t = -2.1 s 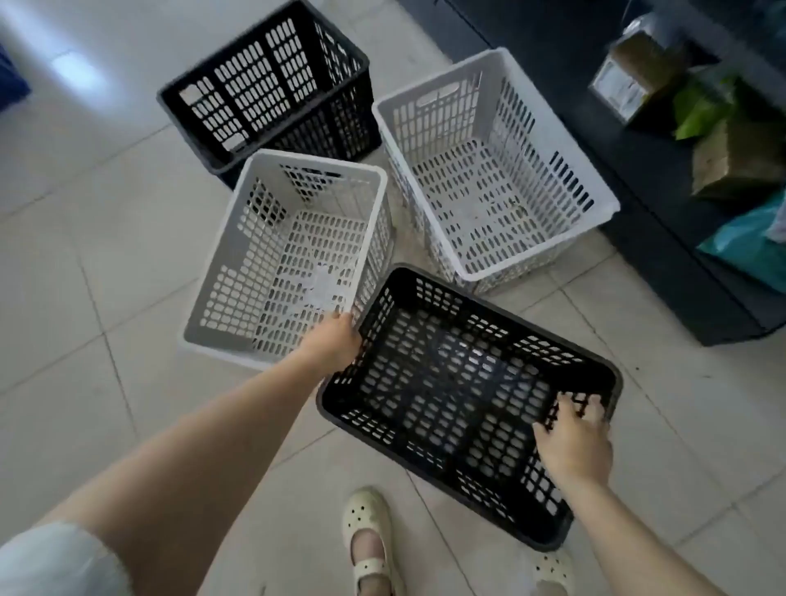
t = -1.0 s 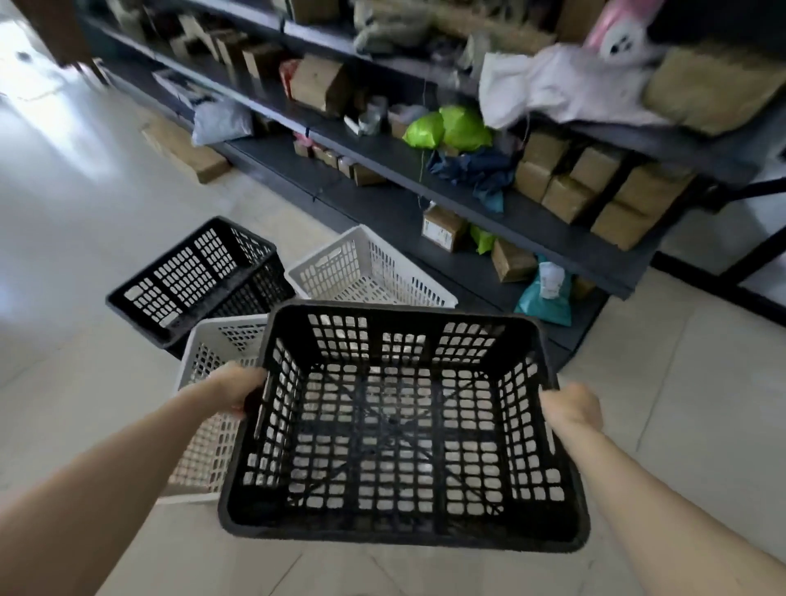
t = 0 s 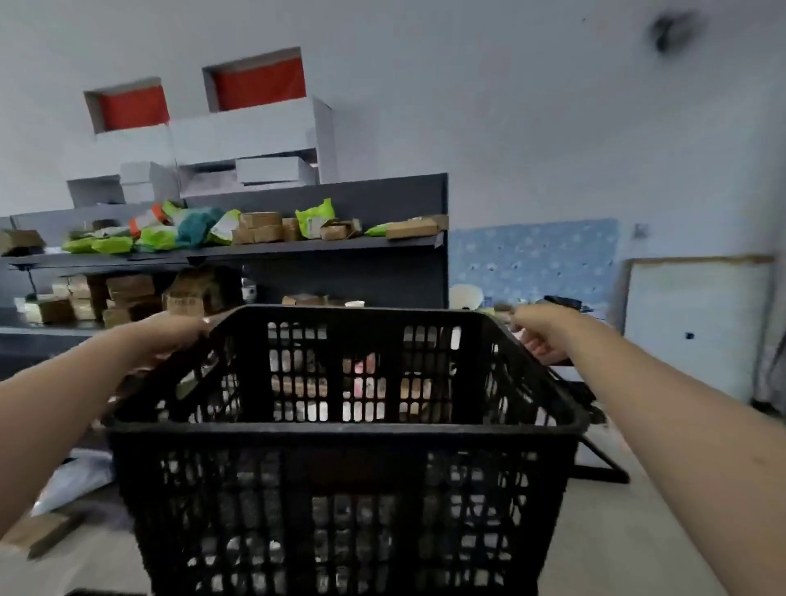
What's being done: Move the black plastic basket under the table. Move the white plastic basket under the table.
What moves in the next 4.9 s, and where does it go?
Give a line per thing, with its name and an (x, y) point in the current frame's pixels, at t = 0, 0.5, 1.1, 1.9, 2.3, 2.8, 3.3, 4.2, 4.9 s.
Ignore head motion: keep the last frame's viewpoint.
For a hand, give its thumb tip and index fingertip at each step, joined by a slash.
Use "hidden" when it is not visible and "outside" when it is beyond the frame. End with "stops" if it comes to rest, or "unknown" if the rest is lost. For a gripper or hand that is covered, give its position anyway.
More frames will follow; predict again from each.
black plastic basket: (348, 449) (663, 417) (662, 353) (610, 355) (587, 419) (578, 464) (584, 471) (596, 364) hidden
left hand: (215, 328)/(203, 345) (452, 333)/(451, 333) (534, 306)/(526, 304) (540, 340)/(536, 341) (531, 399)/(530, 401) (525, 445)/(524, 443) (530, 456)/(528, 454) (543, 330)/(541, 335) (486, 277)/(473, 283)
right hand: (511, 328)/(521, 339) outside (785, 315)/outside (681, 348)/(679, 345) (649, 416)/(647, 412) (625, 458)/(627, 460) (625, 462)/(631, 465) (553, 330)/(549, 332) (499, 269)/(483, 263)

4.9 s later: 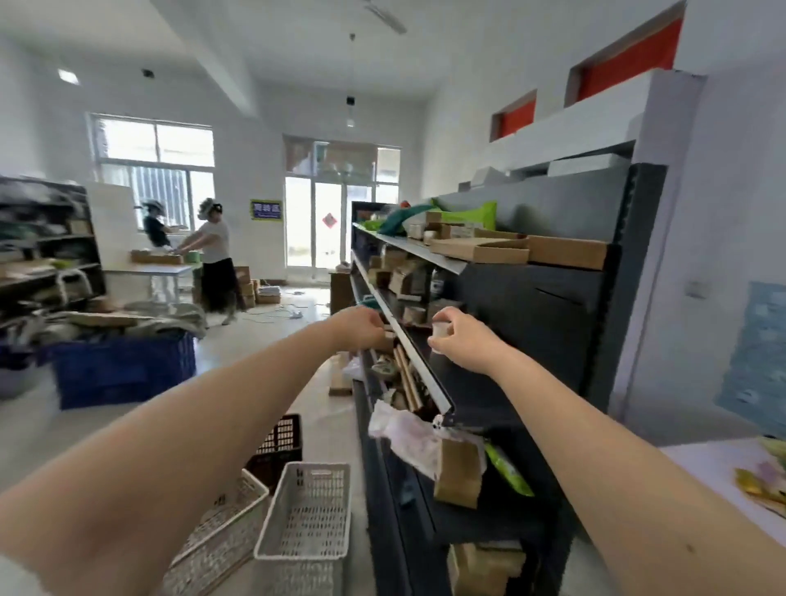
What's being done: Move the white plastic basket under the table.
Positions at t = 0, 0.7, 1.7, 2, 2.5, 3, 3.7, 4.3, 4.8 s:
white plastic basket: (215, 541) (215, 541) (215, 541) (215, 541) (199, 550) (184, 539) (138, 328) (167, 287) (239, 304)
left hand: (382, 334)/(380, 335) (181, 309)/(182, 307) (132, 374)/(131, 379) (131, 439)/(130, 447) (125, 542)/(126, 544) (98, 525)/(99, 520) (49, 301)/(49, 302) (92, 233)/(88, 233) (188, 234)/(183, 234)
right hand: (428, 337)/(433, 319) (242, 324)/(246, 312) (212, 369)/(213, 368) (229, 414)/(226, 418) (238, 479)/(246, 474) (234, 465)/(238, 466) (197, 285)/(204, 290) (226, 238)/(239, 241) (273, 259)/(275, 260)

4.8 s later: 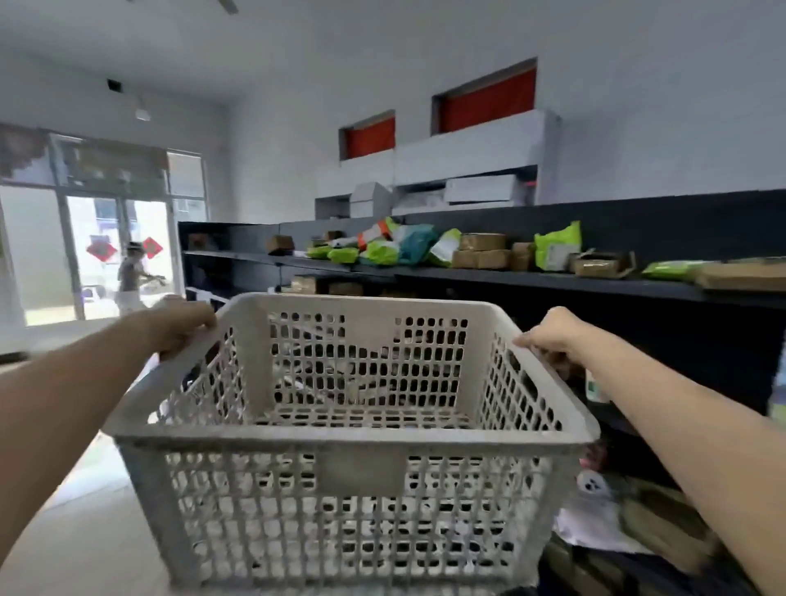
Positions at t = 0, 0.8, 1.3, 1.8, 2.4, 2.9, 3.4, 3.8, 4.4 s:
white plastic basket: (359, 442) outside outside outside outside outside outside outside outside
left hand: (213, 327)/(209, 331) outside outside outside outside unknown

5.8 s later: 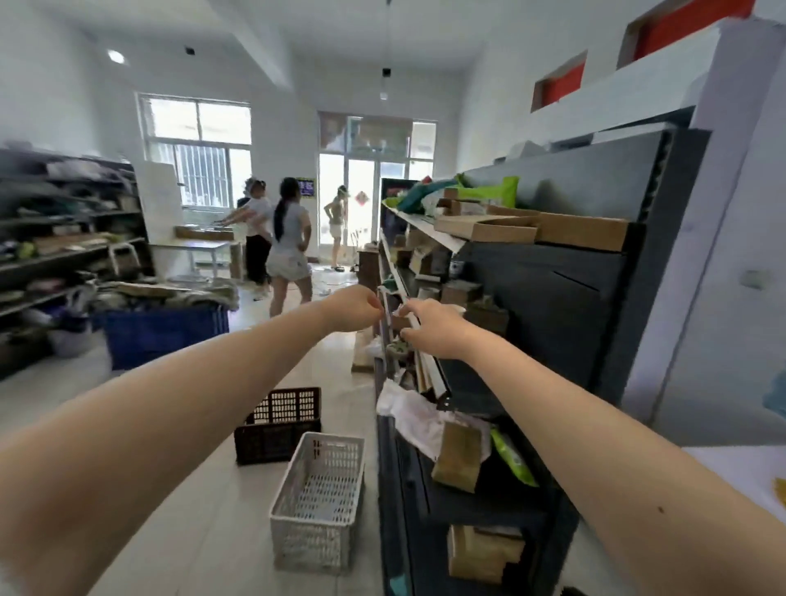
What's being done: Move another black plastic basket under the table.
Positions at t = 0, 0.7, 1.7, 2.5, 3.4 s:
left hand: (379, 315)/(380, 320) (235, 290)/(240, 289) (243, 272)/(241, 278) (247, 364)/(246, 366) (235, 393)/(235, 394)
right hand: (402, 331)/(397, 313) (278, 287)/(276, 276) (266, 282)/(268, 280) (301, 363)/(305, 364) (313, 394)/(320, 399)

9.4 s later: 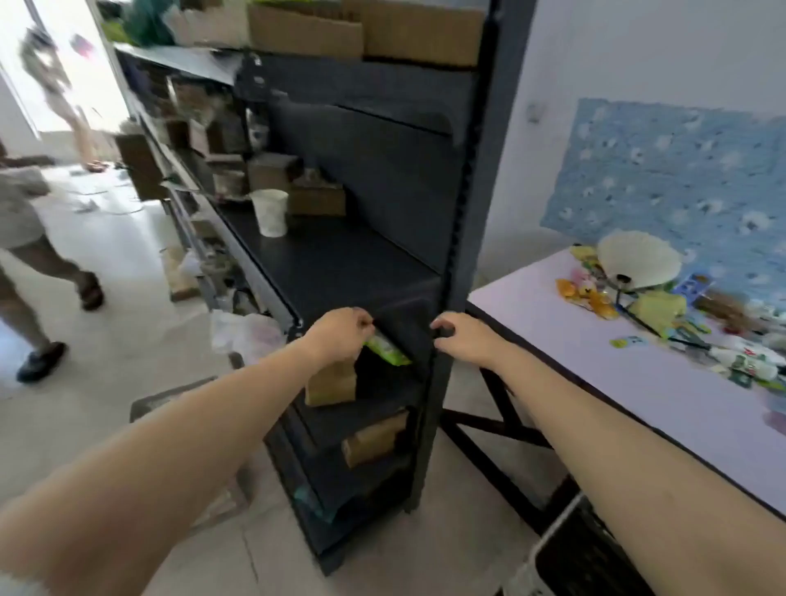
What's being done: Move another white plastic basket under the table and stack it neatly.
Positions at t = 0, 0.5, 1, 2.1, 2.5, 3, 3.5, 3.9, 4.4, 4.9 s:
white plastic basket: (190, 461) (190, 461) (190, 461) (190, 461) (190, 461) (190, 461) (183, 460) (159, 456) (114, 449) (60, 573)
left hand: (373, 324)/(374, 321) (115, 298)/(128, 303) outside (127, 270)/(142, 272) (138, 325)/(154, 328) (150, 384)/(164, 384) (160, 389)/(164, 390) (146, 373)/(138, 374) (93, 321)/(87, 323) (76, 340)/(73, 348)
right hand: (435, 341)/(429, 328) (128, 320)/(119, 303) (66, 302)/(57, 277) (160, 293)/(176, 286) (165, 367)/(180, 367) (164, 474)/(185, 471) (165, 490)/(184, 488) (140, 491)/(161, 489) outside outside

